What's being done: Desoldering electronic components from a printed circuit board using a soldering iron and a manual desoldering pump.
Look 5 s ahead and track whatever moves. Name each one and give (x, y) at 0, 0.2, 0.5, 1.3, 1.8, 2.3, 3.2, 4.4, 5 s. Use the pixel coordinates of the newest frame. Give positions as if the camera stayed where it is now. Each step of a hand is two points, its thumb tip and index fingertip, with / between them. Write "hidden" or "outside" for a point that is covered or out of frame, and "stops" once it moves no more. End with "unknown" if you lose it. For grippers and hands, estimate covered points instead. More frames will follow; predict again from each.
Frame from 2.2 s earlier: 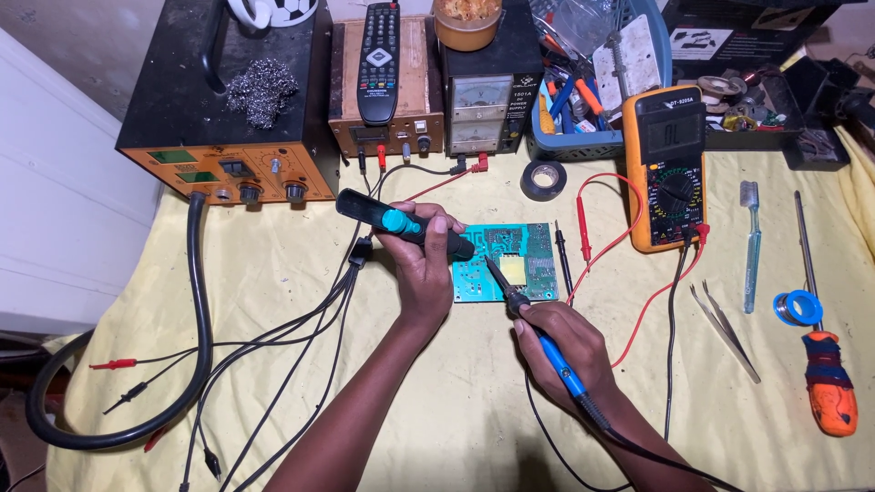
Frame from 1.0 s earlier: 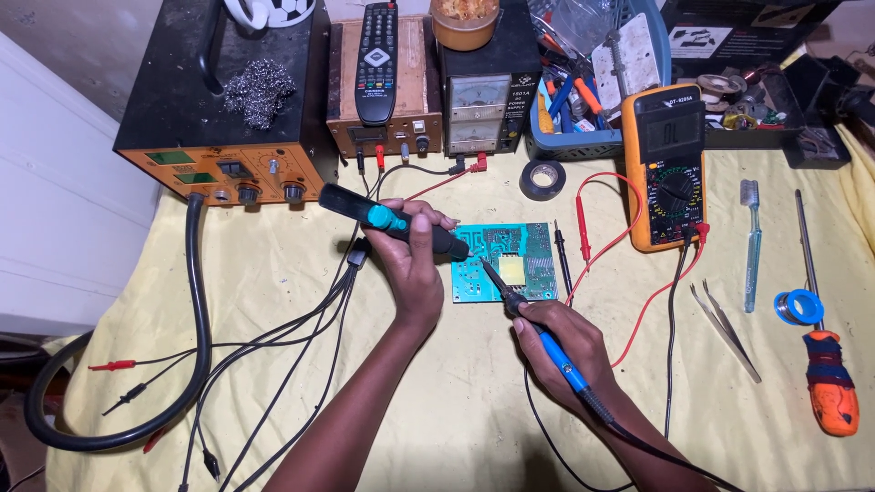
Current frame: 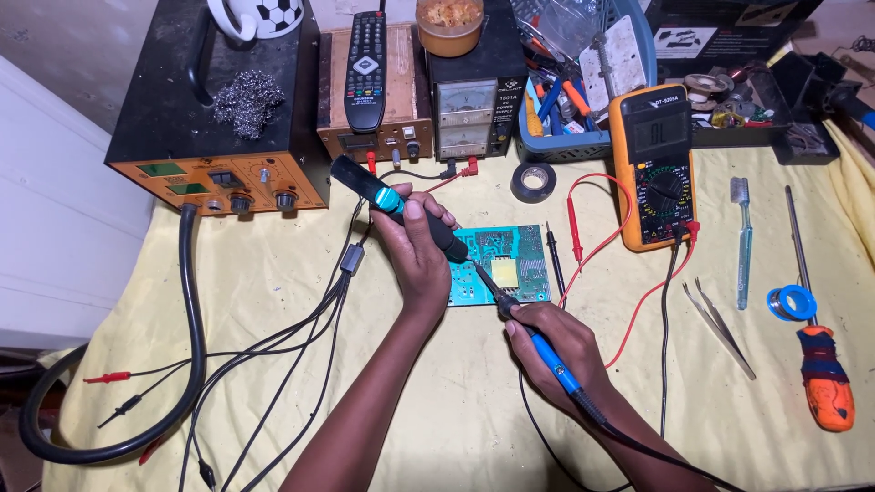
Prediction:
black and teal desoldering pump: (403, 213) (406, 212) (407, 211) (322, 221) (378, 415) (388, 213) (396, 212) (406, 217) (405, 219)
blue-handled soldering iron: (537, 342) (535, 340) (536, 339) (589, 309) (584, 314) (541, 319) (537, 325) (534, 327) (530, 328)
left hand: (410, 205)/(412, 193) (411, 204)/(413, 194) (413, 204)/(417, 194) (251, 211)/(346, 226) (356, 407)/(400, 435) (409, 197)/(386, 186) (419, 198)/(396, 188) (434, 207)/(409, 194) (430, 210)/(410, 200)
right hand: (511, 328)/(510, 319) (510, 328)/(510, 320) (510, 328)/(510, 320) (579, 296)/(581, 285) (569, 299)/(570, 287) (521, 312)/(517, 297) (512, 315)/(509, 302) (510, 319)/(506, 308) (506, 324)/(505, 310)

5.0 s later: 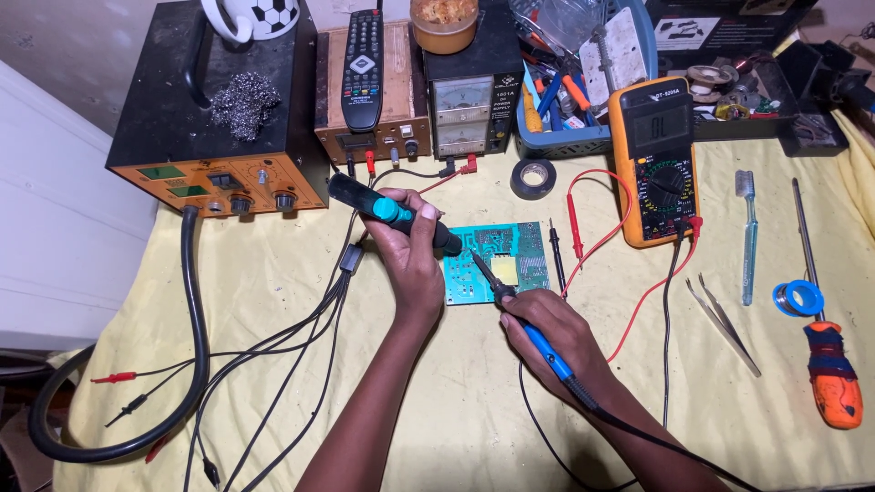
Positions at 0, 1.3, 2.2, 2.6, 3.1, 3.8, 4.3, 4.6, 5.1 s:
blue-handled soldering iron: (528, 325) (533, 323) (545, 314) (534, 318) (534, 318) (537, 318) (546, 310) (541, 312) (530, 324)
right hand: (504, 322)/(503, 308) (508, 320)/(508, 303) (526, 306)/(527, 292) (511, 312)/(507, 299) (512, 312)/(508, 300) (515, 311)/(512, 297) (531, 304)/(529, 291) (522, 309)/(517, 296) (506, 316)/(500, 308)

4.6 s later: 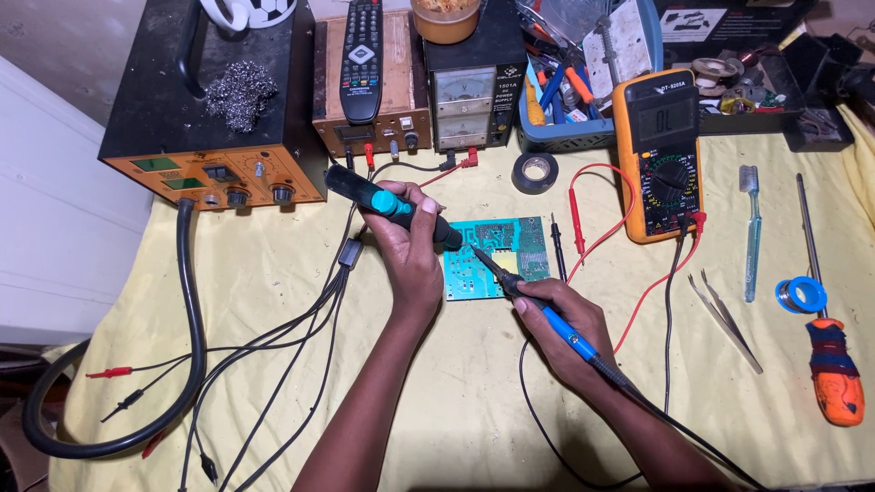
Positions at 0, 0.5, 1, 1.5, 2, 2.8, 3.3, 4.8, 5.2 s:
black and teal desoldering pump: (398, 210) (397, 209) (397, 211) (398, 211) (398, 209) (394, 211) (397, 203) (420, 174) (368, 201)
blue-handled soldering iron: (541, 307) (531, 320) (533, 316) (530, 320) (531, 319) (528, 321) (529, 320) (531, 322) (564, 304)
left hand: (428, 200)/(402, 187) (429, 200)/(403, 186) (428, 200)/(402, 186) (427, 200)/(402, 187) (428, 199)/(402, 186) (420, 199)/(397, 183) (408, 193)/(397, 176) (433, 165)/(433, 145) (294, 183)/(397, 205)
right hand: (522, 305)/(518, 291) (507, 312)/(501, 304) (511, 308)/(507, 297) (508, 311)/(504, 302) (508, 309)/(507, 296) (507, 311)/(504, 300) (507, 310)/(505, 299) (508, 311)/(505, 300) (549, 298)/(553, 285)

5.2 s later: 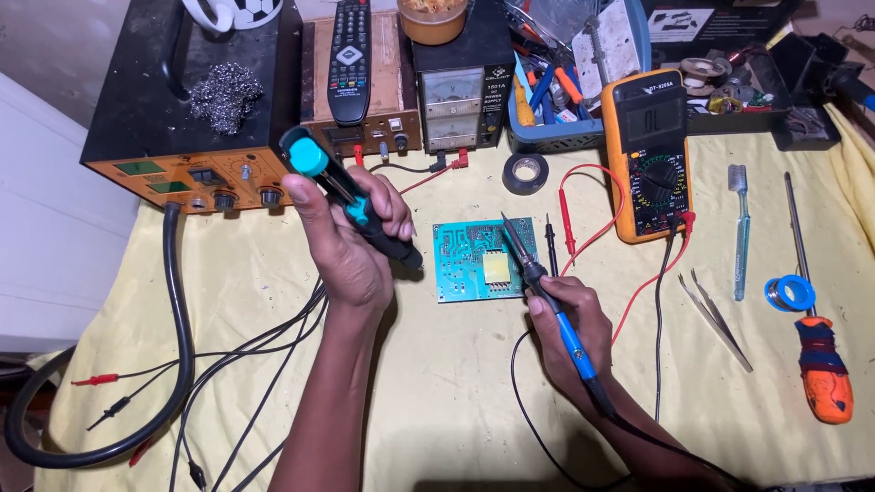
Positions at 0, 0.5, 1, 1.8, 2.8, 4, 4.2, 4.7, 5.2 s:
black and teal desoldering pump: (354, 205) (349, 235) (357, 194) (385, 199) (383, 201) (373, 200) (374, 202) (383, 205) (388, 204)
blue-handled soldering iron: (555, 306) (552, 306) (535, 321) (526, 325) (522, 329) stops
left hand: (278, 187)/(384, 209) (303, 199)/(363, 230) (376, 173)/(359, 161) (401, 188)/(380, 164) (404, 188)/(380, 167) (378, 191)/(371, 168) (385, 193)/(374, 174) (395, 194)/(387, 178) (401, 193)/(394, 178)
right hand: (540, 300)/(544, 287) (538, 300)/(542, 286) (515, 313)/(515, 301) (502, 315)/(497, 304) (498, 317)/(497, 308) (494, 320)/(494, 315) stops

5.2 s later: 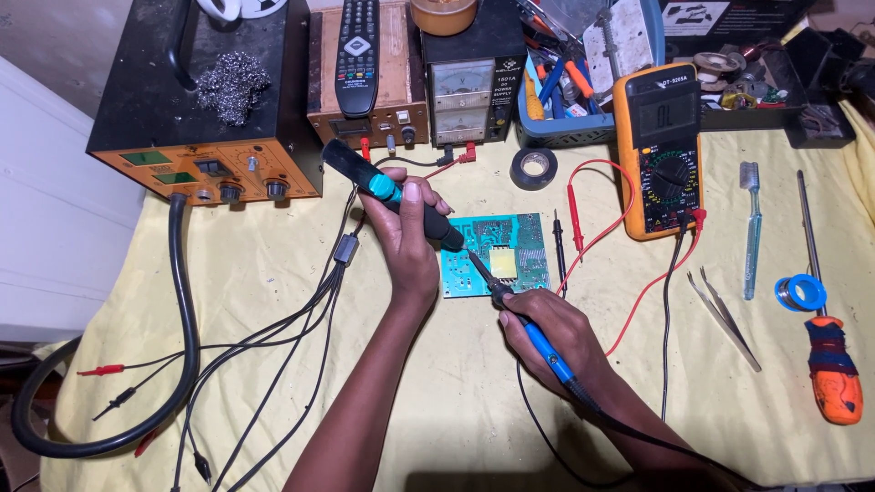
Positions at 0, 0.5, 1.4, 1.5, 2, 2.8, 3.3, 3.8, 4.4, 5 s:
black and teal desoldering pump: (396, 197) (367, 206) (346, 228) (351, 219) (366, 215) (356, 300) (354, 332) (273, 370) (311, 338) (352, 355)
blue-handled soldering iron: (528, 327) (559, 310) (543, 325) (544, 325) (541, 327) (568, 368) (571, 383) (569, 409) (615, 381) (578, 339)
left hand: (410, 186)/(402, 171) (310, 195)/(401, 211) (367, 205)/(357, 193) (359, 195)/(354, 182) (362, 188)/(363, 185) (315, 280)/(339, 260) (322, 320)/(349, 296) (243, 368)/(265, 334) (312, 333)/(336, 301) (271, 320)/(375, 388)
right hand: (501, 315)/(500, 310) (545, 301)/(548, 289) (522, 314)/(520, 306) (521, 315)/(520, 306) (519, 314)/(518, 309) (516, 375)/(541, 359) (517, 384)/(547, 375) (519, 411)/(550, 408) (591, 385)/(587, 362) (556, 339)/(561, 315)

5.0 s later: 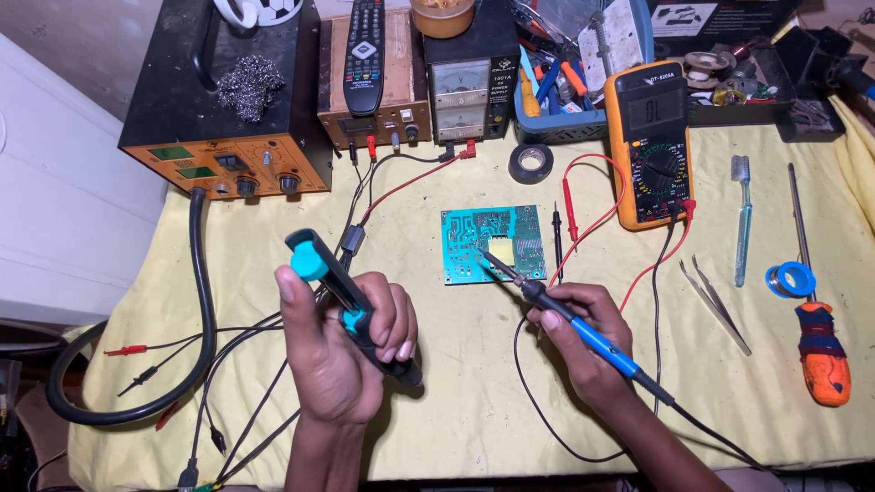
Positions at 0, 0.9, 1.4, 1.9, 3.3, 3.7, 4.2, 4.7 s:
black and teal desoldering pump: (354, 312) (355, 254) (377, 205) (385, 207) (399, 220) stops
blue-handled soldering iron: (567, 317) (544, 300) (539, 302) (536, 303) (530, 310) (531, 311) (530, 314) (521, 320)
left hand: (284, 276)/(374, 344) (333, 234)/(351, 220) (385, 183)/(374, 175) (396, 187)/(385, 181) (413, 205)/(403, 195) stops
right hand: (547, 316)/(552, 295) (523, 294)/(528, 276) (517, 296)/(519, 283) (516, 302)/(517, 287) (510, 309)/(514, 296) (510, 309)/(514, 296) (509, 313)/(512, 300) (501, 318)/(503, 303)

